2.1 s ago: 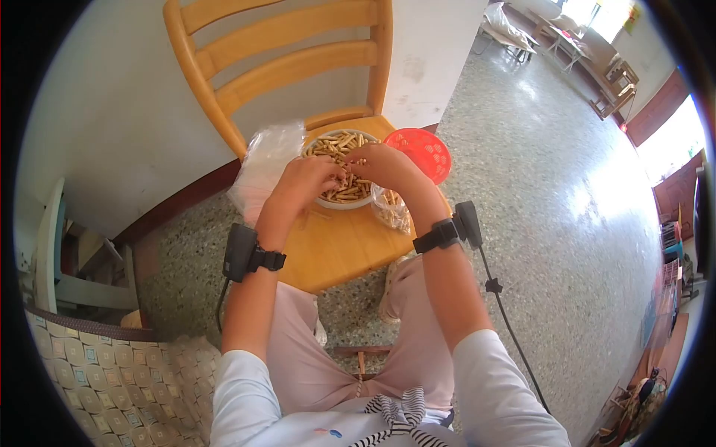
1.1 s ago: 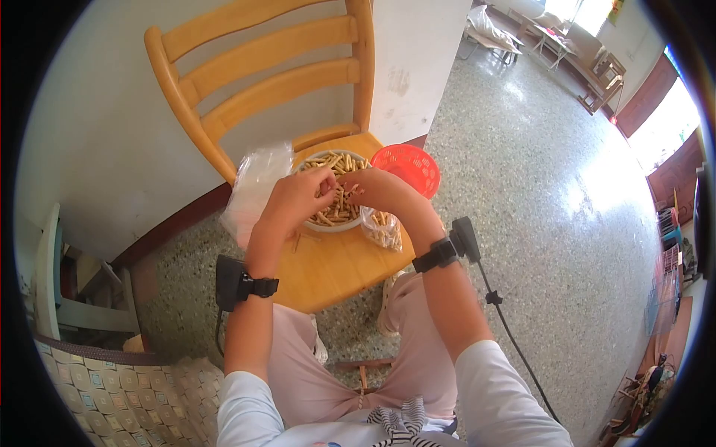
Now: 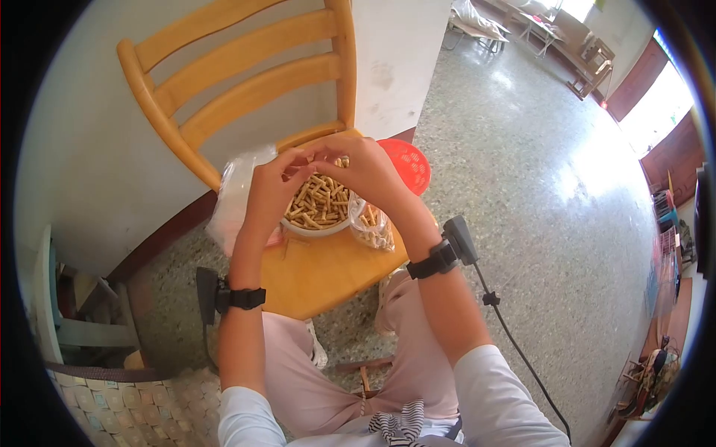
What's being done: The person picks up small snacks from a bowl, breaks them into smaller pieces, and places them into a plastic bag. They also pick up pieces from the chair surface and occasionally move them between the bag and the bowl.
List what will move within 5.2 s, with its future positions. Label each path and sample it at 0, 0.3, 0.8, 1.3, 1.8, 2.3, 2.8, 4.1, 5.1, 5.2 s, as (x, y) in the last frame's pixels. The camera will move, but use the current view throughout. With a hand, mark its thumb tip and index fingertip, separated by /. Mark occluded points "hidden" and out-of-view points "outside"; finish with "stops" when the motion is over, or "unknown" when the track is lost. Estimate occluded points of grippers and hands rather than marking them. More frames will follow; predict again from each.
tan snack stick: (310, 164) (295, 169) (322, 164) hidden hidden hidden hidden hidden hidden hidden
left hand: (310, 168)/(307, 158) (310, 170)/(309, 157) (317, 166)/(313, 159) (358, 190)/(355, 183) (315, 209)/(324, 198) (321, 207)/(324, 199) (326, 177)/(316, 167) (320, 169)/(315, 161) (314, 213)/(316, 205) (313, 217)/(316, 210)
right hand: (315, 167)/(310, 154) (305, 176)/(301, 167) (322, 173)/(328, 168) (355, 138)/(355, 113) (341, 156)/(338, 140) (335, 175)/(330, 165) (325, 178)/(328, 173) (328, 162)/(324, 153) (352, 183)/(354, 179) (346, 184)/(347, 178)

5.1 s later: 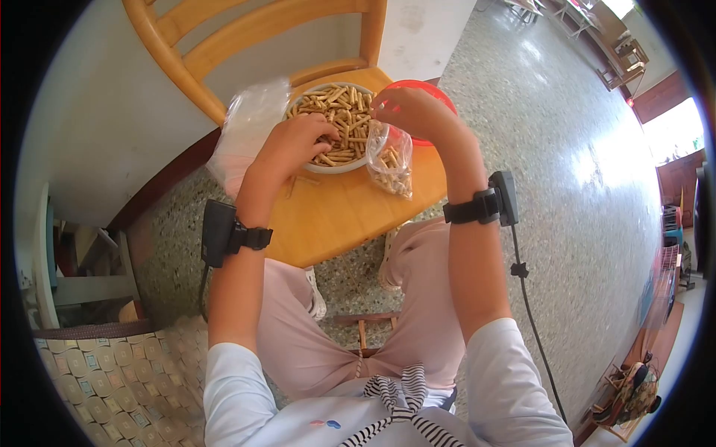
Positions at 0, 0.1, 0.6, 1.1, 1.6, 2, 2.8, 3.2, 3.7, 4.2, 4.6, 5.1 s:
tan snack stick: (308, 180) (308, 180) (308, 180) (308, 180) hidden hidden (323, 124) (326, 115) hidden hidden hidden hidden
thin tan snack stick: (291, 188) (291, 188) (291, 188) (291, 188) hidden hidden hidden hidden (334, 115) (341, 108) (348, 114) hidden
left hand: (327, 148)/(331, 140) (327, 152)/(331, 145) (327, 149)/(335, 141) (297, 155)/(291, 156) (325, 176)/(302, 161) (308, 195)/(299, 187) (330, 138)/(312, 145) (334, 124)/(331, 124) (342, 135)/(326, 134) (333, 118)/(331, 108) (344, 122)/(341, 112) (388, 145)/(391, 137)
right hand: (375, 118)/(377, 114) (367, 118)/(368, 113) (343, 135)/(342, 126) (341, 138)/(339, 129) (334, 137)/(334, 130) (340, 137)/(341, 130) (335, 137)/(333, 129) (335, 129)/(337, 118) (341, 112)/(340, 101) (342, 119)/(344, 107) (350, 118)/(348, 107) (376, 83)/(374, 77)

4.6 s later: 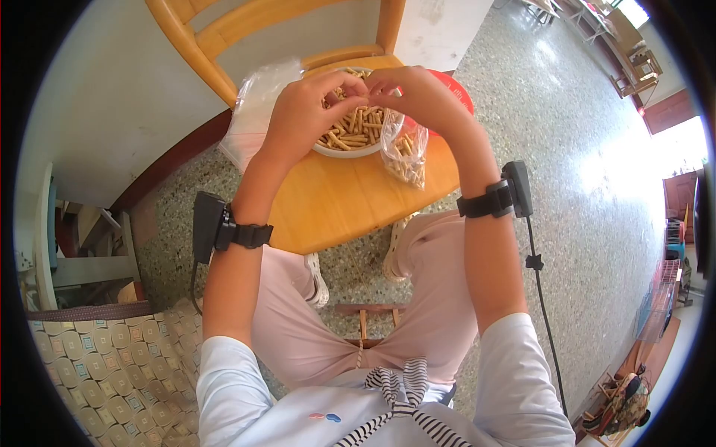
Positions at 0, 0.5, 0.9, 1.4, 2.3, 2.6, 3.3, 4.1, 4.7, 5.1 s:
tan snack stick: hidden hidden hidden (350, 126) (356, 94) (358, 90) (337, 83) hidden hidden hidden
left hand: (364, 104)/(361, 94) (407, 131)/(410, 123) (345, 138)/(350, 132) (339, 140)/(340, 137) (354, 101)/(344, 89) (355, 96)/(346, 87) (343, 87)/(340, 67) (379, 113)/(380, 102) (349, 144)/(353, 134) (347, 145)/(353, 135)
right hand: (369, 101)/(367, 91) (397, 68)/(395, 62) (372, 94)/(371, 88) (362, 121)/(360, 115) (351, 99)/(345, 89) (351, 91)/(343, 78) (343, 91)/(344, 82) (390, 71)/(390, 66) (377, 86)/(375, 82) (368, 93)/(367, 90)

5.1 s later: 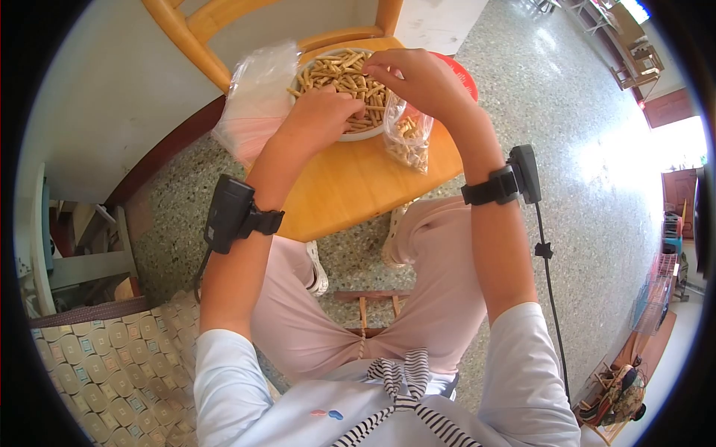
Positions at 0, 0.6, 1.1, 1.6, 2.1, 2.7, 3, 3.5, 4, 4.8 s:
tan snack stick: hidden hidden hidden hidden hidden hidden hidden hidden (351, 55) (361, 36)
left hand: (346, 128)/(353, 118) (355, 70)/(351, 60) (357, 66)/(351, 56) (362, 70)/(355, 62) (401, 94)/(400, 84) (359, 118)/(368, 103) (365, 117)/(365, 107) (351, 80)/(346, 75) (357, 71)/(353, 64) (355, 42)/(355, 34)
right hand: (369, 73)/(368, 70) (358, 73)/(358, 62) (351, 67)/(358, 55) (367, 70)/(372, 59) (412, 107)/(412, 90) (399, 84)/(401, 77) (390, 89)/(391, 83) (385, 78)/(376, 67) (364, 59)/(364, 54) (365, 49)/(370, 44)

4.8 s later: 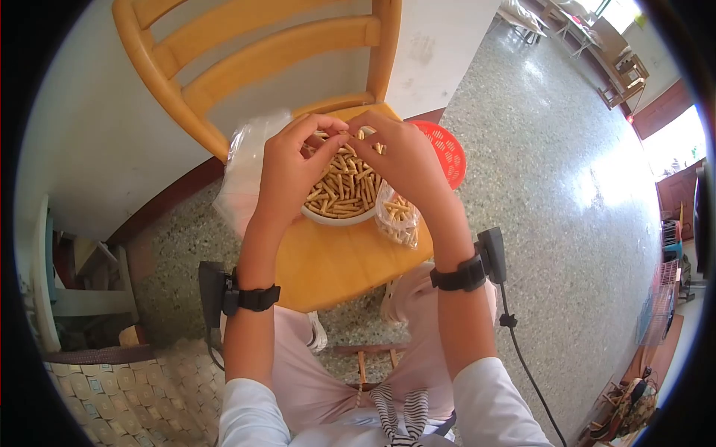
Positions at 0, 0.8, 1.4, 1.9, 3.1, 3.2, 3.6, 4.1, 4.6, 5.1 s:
tan snack stick: hidden hidden hidden hidden hidden hidden hidden (367, 142) (356, 129) (347, 116)
left hand: (343, 141)/(343, 131) (350, 135)/(343, 129) (339, 137)/(332, 128) (390, 177)/(384, 166) (348, 190)/(352, 172) (350, 188)/(351, 173) (368, 173)/(355, 170) (361, 155)/(351, 145) (349, 139)/(347, 124) (340, 127)/(340, 110)
right hand: (353, 145)/(358, 137) (374, 132)/(374, 116) (358, 136)/(362, 124) (395, 167)/(394, 151) (390, 170)/(388, 170) (385, 173)/(385, 170) (395, 165)/(387, 161) (372, 152)/(372, 139) (361, 133)/(366, 125) (356, 124)/(367, 113)

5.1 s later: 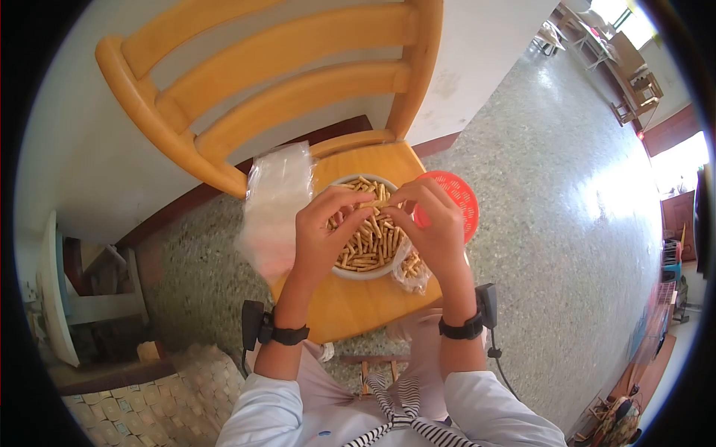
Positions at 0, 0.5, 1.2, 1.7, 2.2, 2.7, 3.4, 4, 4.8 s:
tan snack stick: (376, 205) (377, 235) hidden hidden hidden hidden hidden hidden hidden
long tan snack stick: hidden hidden hidden hidden hidden (372, 229) (372, 212) (435, 246) hidden
left hand: (369, 214)/(370, 198) (380, 239)/(382, 223) (411, 266)/(418, 250) (365, 259)/(365, 246) (360, 271)/(368, 254) (360, 242)/(363, 233) (362, 233)/(361, 221) (377, 237)/(372, 226) (359, 243)/(360, 229)
right hand: (385, 213)/(396, 205) (384, 245)/(386, 235) (450, 210)/(453, 210) (419, 207)/(417, 204) (401, 213)/(402, 206) (380, 232)/(385, 214) (377, 228)/(378, 214) (416, 213)/(418, 192) (404, 216)/(403, 195)

